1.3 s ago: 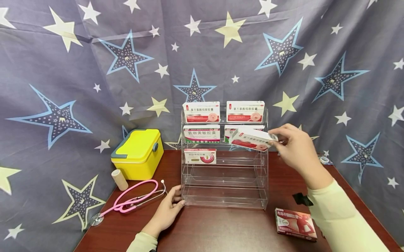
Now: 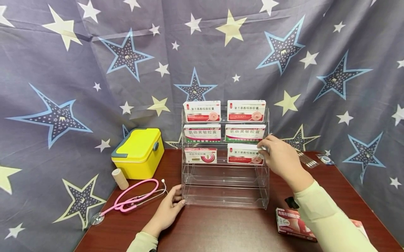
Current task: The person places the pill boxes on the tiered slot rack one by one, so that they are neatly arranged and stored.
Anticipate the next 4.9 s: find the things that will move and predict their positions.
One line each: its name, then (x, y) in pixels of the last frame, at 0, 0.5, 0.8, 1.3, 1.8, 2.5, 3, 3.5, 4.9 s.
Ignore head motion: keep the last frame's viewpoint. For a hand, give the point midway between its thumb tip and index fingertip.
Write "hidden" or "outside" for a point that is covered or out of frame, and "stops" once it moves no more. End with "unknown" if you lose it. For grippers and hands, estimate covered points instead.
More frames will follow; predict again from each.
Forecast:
red pill box: (357, 230) (357, 230) (357, 230) (346, 231) (341, 224) (333, 201) (329, 176) (241, 167) (200, 174)
right hand: (255, 149) (258, 149) (292, 163) (336, 216) (333, 214) (337, 199) (335, 180) (251, 165) (206, 171)

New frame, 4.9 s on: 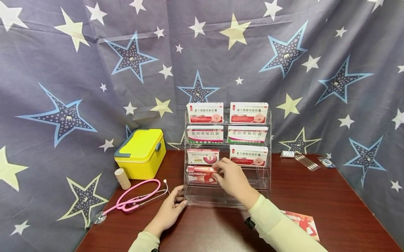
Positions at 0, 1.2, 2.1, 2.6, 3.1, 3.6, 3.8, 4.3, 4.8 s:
red pill box: (304, 225) (304, 225) (298, 226) (298, 224) (300, 218) (290, 169) (266, 162) (250, 174) (251, 176)
right hand: (208, 171) (268, 193) (299, 219) (300, 220) (304, 209) (300, 173) (277, 164) (259, 170) (256, 173)

